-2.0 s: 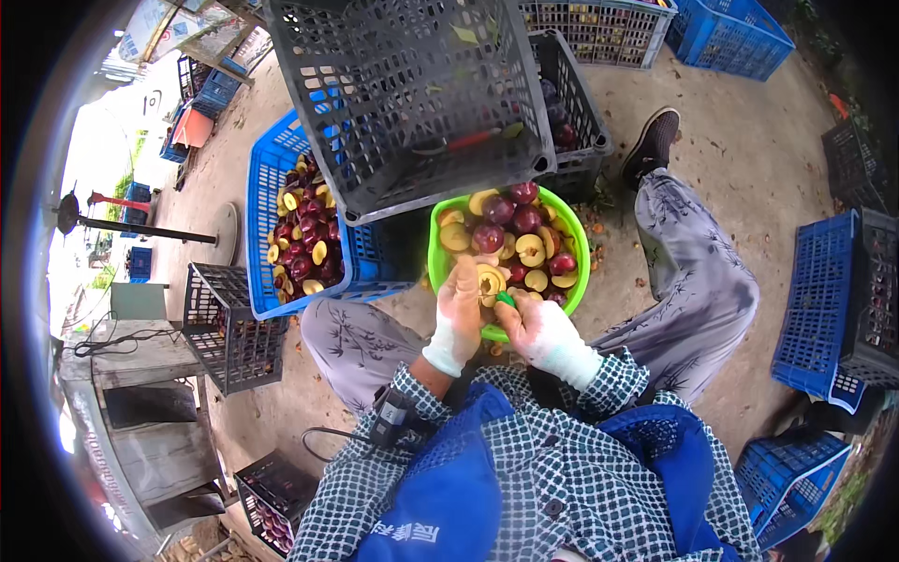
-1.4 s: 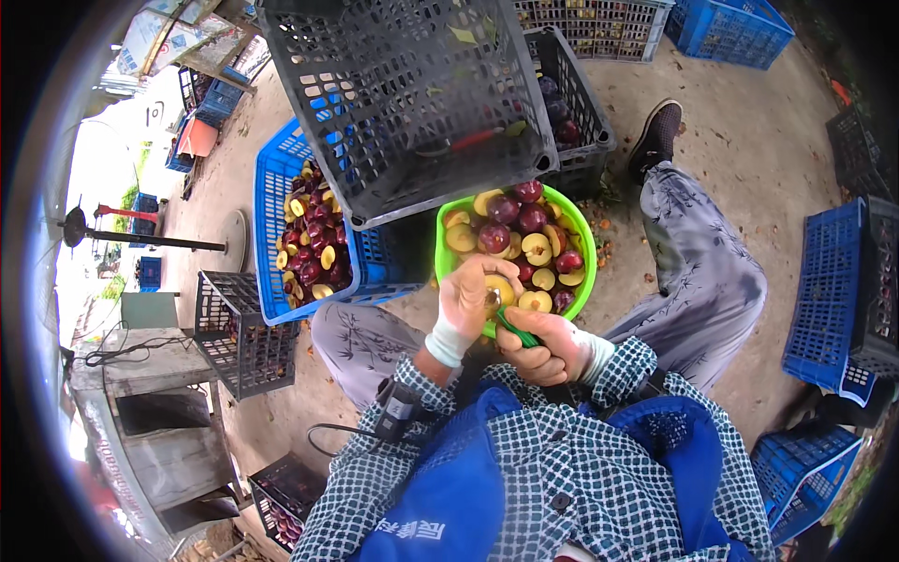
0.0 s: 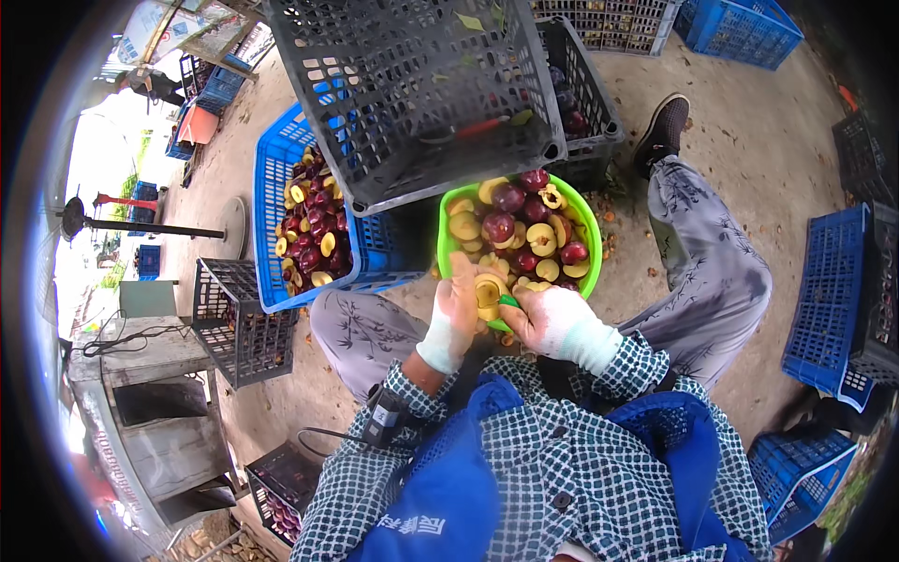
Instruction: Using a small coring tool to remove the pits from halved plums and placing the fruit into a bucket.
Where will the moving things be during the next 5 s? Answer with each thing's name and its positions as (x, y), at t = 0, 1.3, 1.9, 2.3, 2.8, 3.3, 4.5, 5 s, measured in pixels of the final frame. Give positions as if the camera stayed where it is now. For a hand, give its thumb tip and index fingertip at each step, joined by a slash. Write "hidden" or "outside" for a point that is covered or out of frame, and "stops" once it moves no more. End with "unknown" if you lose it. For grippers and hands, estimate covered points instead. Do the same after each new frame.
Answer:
green-handled coring tool: (506, 299) (514, 265) (571, 234) (564, 245) (521, 277) (514, 294) (560, 236) (531, 266)
handful of plum halves: (486, 294) (503, 287) hidden hidden hidden hidden hidden hidden
handful of plum halves: hidden hidden hidden (499, 218) (500, 265) (500, 276) (520, 244) (502, 258)
left hand: (455, 255)/(497, 282) (486, 272)/(507, 268) (327, 206)/(303, 192) (514, 221)/(492, 203) (462, 236)/(511, 241) (467, 247)/(512, 261) (523, 247)/(516, 231) (492, 261)/(497, 226)
right hand: (506, 313)/(509, 294) (505, 288)/(521, 259) (556, 249)/(559, 235) (554, 258)/(553, 250) (519, 292)/(527, 279) (510, 308)/(502, 285) (546, 249)/(560, 229) (527, 280)/(541, 266)

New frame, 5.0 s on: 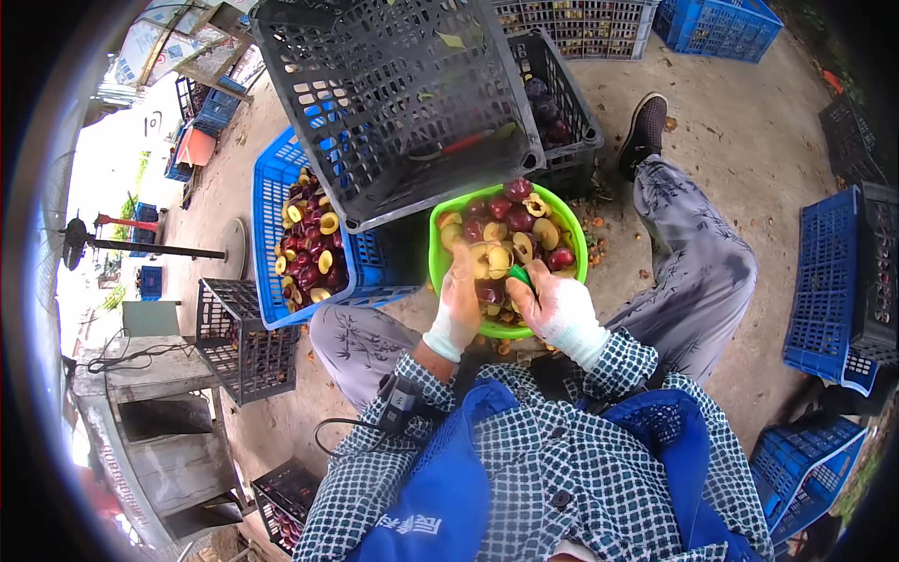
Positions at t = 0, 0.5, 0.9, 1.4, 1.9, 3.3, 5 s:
green-handled coring tool: (517, 273) (506, 284) (503, 296) (513, 305) (567, 242) (504, 293) (514, 281)
left hand: (477, 268)/(482, 236) (458, 259)/(493, 251) (470, 267)/(497, 266) (439, 247)/(499, 252) (341, 221)/(320, 203) (465, 256)/(499, 255) (476, 251)/(505, 249)
right hand: (513, 286)/(527, 272) (504, 296)/(514, 277) (498, 310)/(508, 300) (519, 293)/(515, 330) (577, 233)/(547, 258) (498, 300)/(503, 304) (511, 292)/(524, 285)

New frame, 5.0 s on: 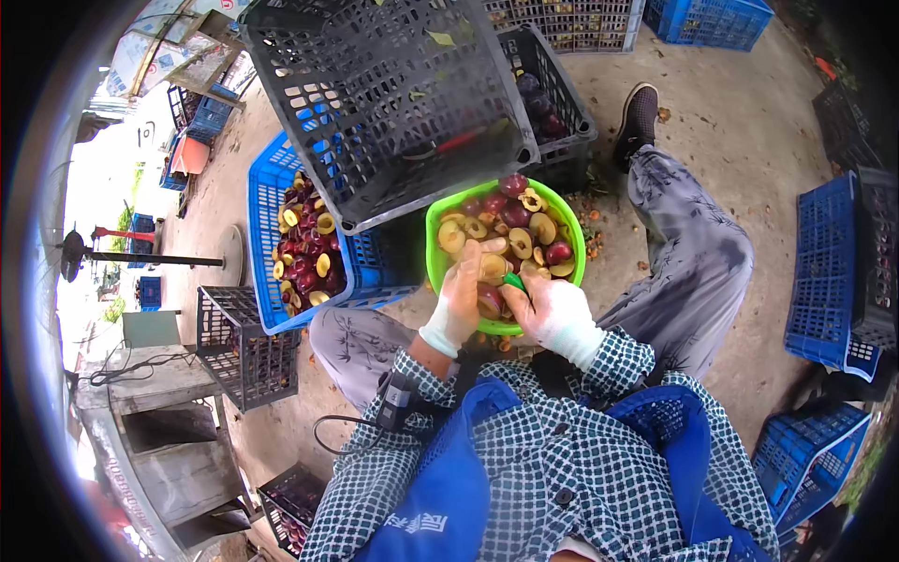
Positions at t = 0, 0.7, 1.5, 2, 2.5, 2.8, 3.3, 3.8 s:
green-handled coring tool: (510, 278) (507, 289) (516, 280) (549, 253) (526, 264) (513, 280) (502, 293) (549, 247)
handful of plum halves: (490, 273) (491, 278) (375, 260) hidden hidden hidden hidden hidden
handful of plum halves: hidden hidden hidden hidden (494, 253) (489, 268) (493, 274) (492, 240)
left hand: (470, 249)/(500, 246) (468, 251)/(501, 268) (352, 242)/(384, 242) (498, 250)/(494, 235) (477, 236)/(498, 233) (461, 243)/(496, 250) (462, 246)/(506, 258) (507, 233)/(498, 226)
right hand: (507, 289)/(520, 282) (503, 306)/(507, 309) (522, 270)/(515, 303) (538, 260)/(546, 260) (521, 277)/(530, 270) (510, 288)/(520, 284) (504, 299)/(504, 324) (555, 242)/(540, 269)

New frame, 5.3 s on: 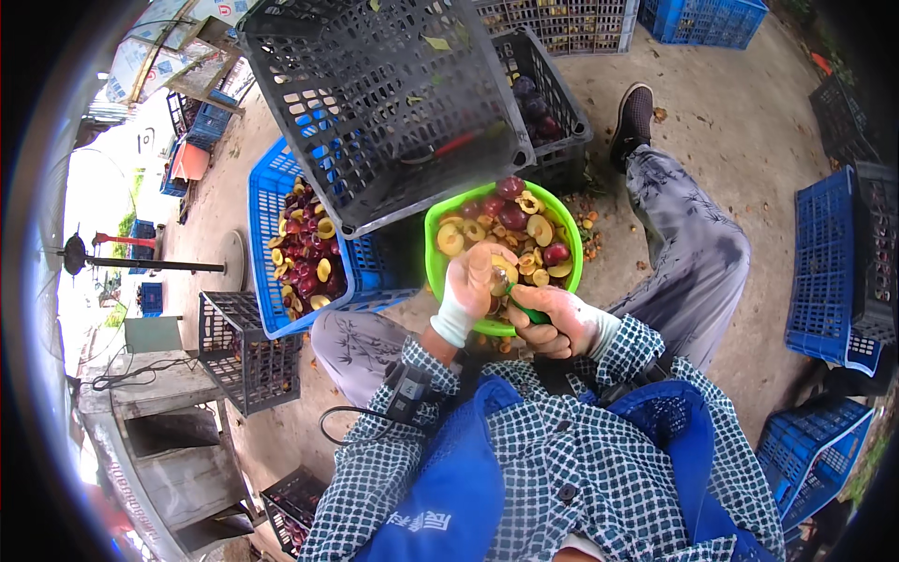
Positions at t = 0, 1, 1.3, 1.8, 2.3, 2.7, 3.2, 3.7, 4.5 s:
green-handled coring tool: (515, 301) (550, 248) (522, 268) (507, 285) (502, 295) (522, 277) (546, 252) (525, 262) (506, 293)
handful of plum halves: hidden hidden (476, 256) (491, 271) (494, 280) (493, 247) (522, 245) (502, 276) (495, 283)
left hand: (482, 249)/(509, 262) (495, 282)/(498, 261) (485, 255)/(490, 245) (465, 245)/(496, 248) (466, 246)/(508, 264) (484, 211)/(504, 220) (514, 244)/(511, 232) (478, 259)/(509, 255) (471, 255)/(503, 269)
right hand: (518, 290)/(521, 321) (548, 243)/(538, 263) (520, 278)/(523, 275) (504, 295)/(513, 296) (506, 302)/(512, 333) (531, 265)/(519, 300) (537, 261)/(541, 266) (514, 277)/(525, 255) (508, 302)/(512, 320)

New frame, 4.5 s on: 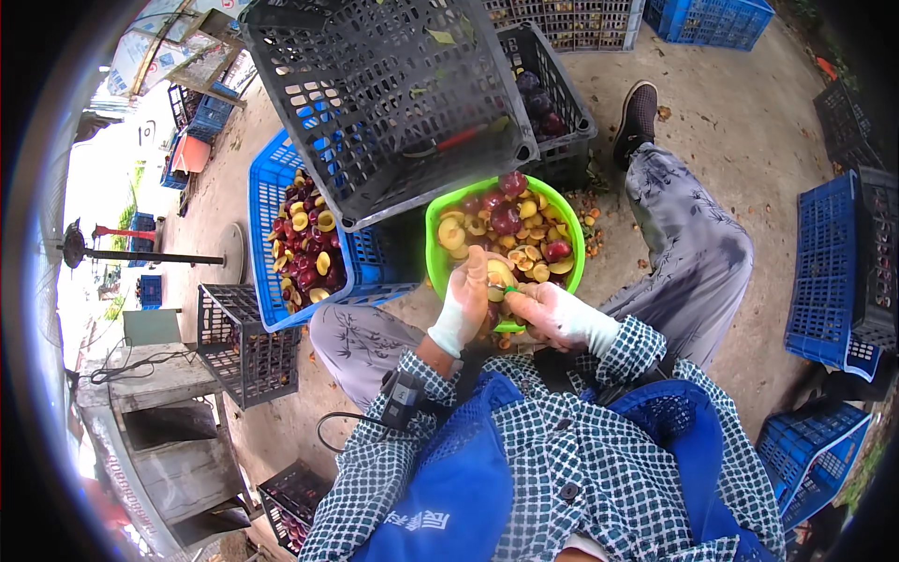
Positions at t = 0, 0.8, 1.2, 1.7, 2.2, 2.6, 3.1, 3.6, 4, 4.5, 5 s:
green-handled coring tool: (508, 289) (558, 241) (547, 244) (518, 271) (514, 280) (510, 284) (508, 297) (502, 307) (540, 249) (522, 274) (565, 246)
handful of plum halves: hidden hidden (497, 222) (489, 253) (484, 258) (492, 267) (496, 281) (490, 270) (290, 265) hidden hidden
left hand: (474, 250)/(505, 265) (375, 217)/(351, 203) (505, 227)/(481, 208) (469, 244)/(498, 227) (452, 236)/(490, 240) (463, 238)/(499, 248) (491, 238)/(510, 267) (447, 224)/(495, 245) (251, 258)/(288, 238) (406, 256)/(424, 242) (513, 206)/(494, 188)
right hand: (510, 298)/(513, 316) (560, 235)/(543, 263) (544, 245)/(532, 262) (517, 281)/(525, 276) (513, 291)/(526, 292) (507, 294)/(518, 296) (506, 304)/(508, 324) (508, 309)/(514, 339) (529, 257)/(517, 268) (494, 297)/(492, 291) (544, 253)/(543, 250)

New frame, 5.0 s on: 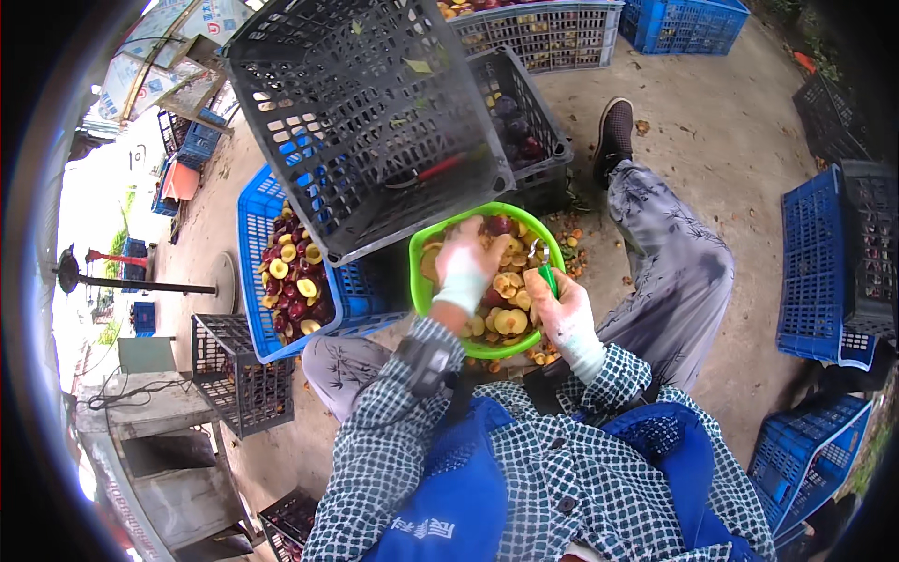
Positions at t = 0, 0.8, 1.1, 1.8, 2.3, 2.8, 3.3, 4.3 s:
green-handled coring tool: (545, 273) (499, 302) (493, 309) (498, 324) (571, 252) (584, 245) (587, 246) (558, 250)
handful of plum halves: hidden (476, 289) (475, 295) (482, 293) hidden hidden hidden (515, 264)
left hand: (494, 235)/(475, 219) (446, 270)/(484, 268) (442, 272)/(478, 278) (432, 264)/(484, 275) (513, 302)/(513, 284) (540, 297)/(538, 278) (552, 276)/(536, 269) (519, 254)/(525, 247)
right hand: (525, 281)/(525, 278) (498, 316)/(501, 303) (492, 321)/(499, 306) (505, 313)/(501, 345) (571, 249)/(553, 266) (589, 240)/(566, 252) (587, 241)/(567, 254) (551, 259)/(551, 257)

